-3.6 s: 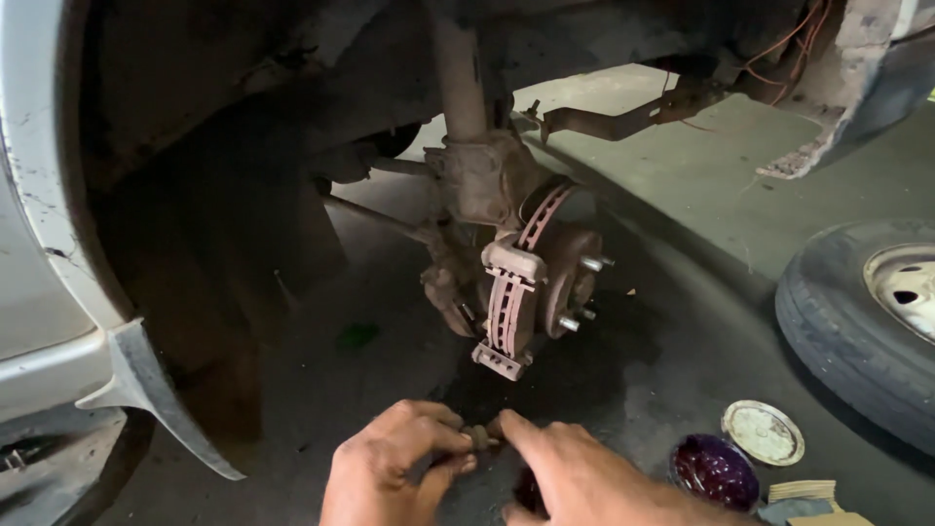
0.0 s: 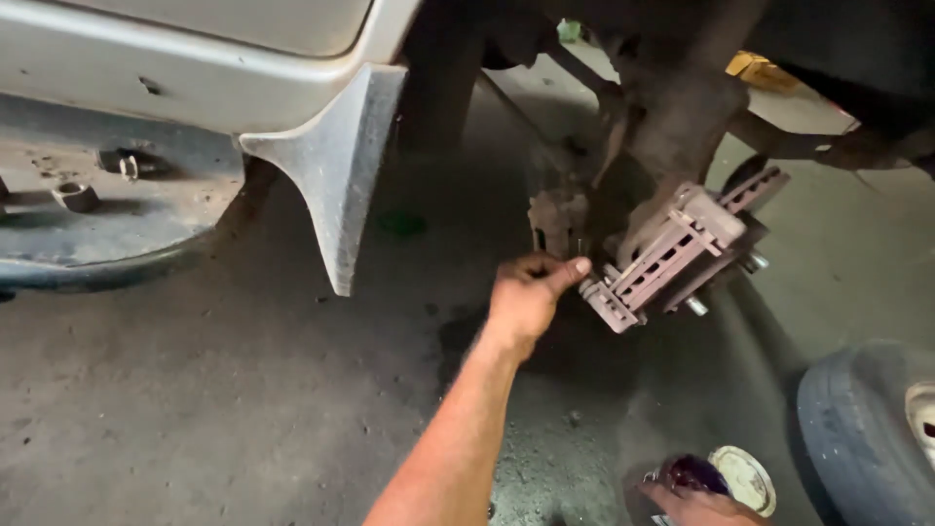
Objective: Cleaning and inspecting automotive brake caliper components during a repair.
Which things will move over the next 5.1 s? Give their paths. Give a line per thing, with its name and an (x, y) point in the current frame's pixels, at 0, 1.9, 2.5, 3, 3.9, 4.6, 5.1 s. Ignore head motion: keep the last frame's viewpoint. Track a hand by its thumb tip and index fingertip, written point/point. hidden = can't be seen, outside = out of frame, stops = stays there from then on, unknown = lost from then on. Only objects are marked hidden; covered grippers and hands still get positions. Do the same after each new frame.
metal brake caliper: (558, 222) (511, 214) (489, 224) (493, 221) (515, 222) (512, 216) (528, 218)
left hand: (581, 269)/(571, 282) (487, 217)/(492, 224) (458, 205)/(484, 228) (461, 190)/(480, 218) (482, 212)/(466, 210) (480, 208)/(453, 196) (501, 202)/(515, 221)

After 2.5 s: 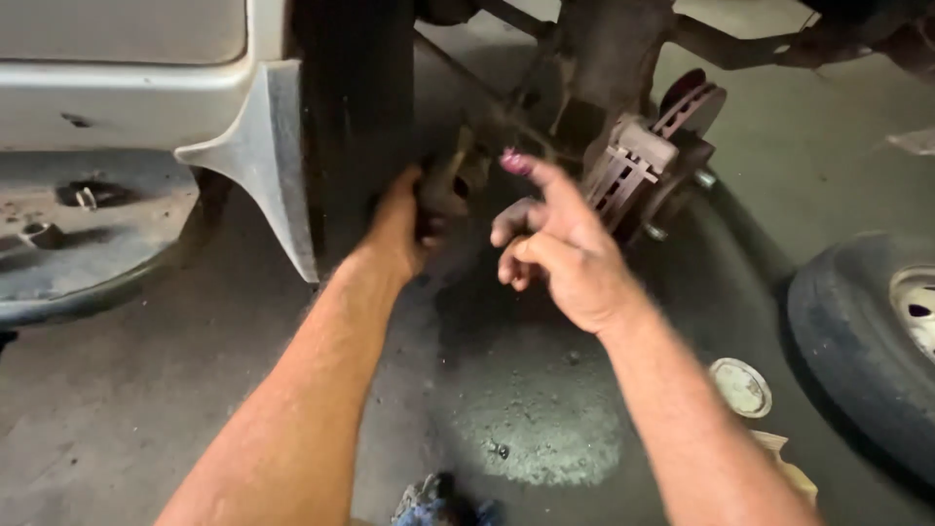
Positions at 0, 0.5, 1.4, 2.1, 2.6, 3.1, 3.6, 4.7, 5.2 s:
metal brake caliper: (450, 183) (450, 180) (471, 176) (468, 170) (478, 170) (520, 162) (545, 160) (545, 144) (578, 152)
left hand: (415, 169)/(446, 188) (412, 154)/(436, 179) (434, 173)/(424, 172) (432, 169)/(409, 161) (447, 160)/(467, 176) (511, 171)/(513, 206) (534, 170)/(540, 205) (550, 158)/(532, 190) (587, 179)/(545, 196)
right hand: (518, 252)/(507, 168) (487, 243)/(491, 146) (512, 218)/(512, 191) (529, 256)/(513, 179) (686, 124)/(706, 39) (591, 66)/(580, 18) (610, 44)/(585, 36) (611, 51)/(583, 57) (612, 47)/(576, 70)

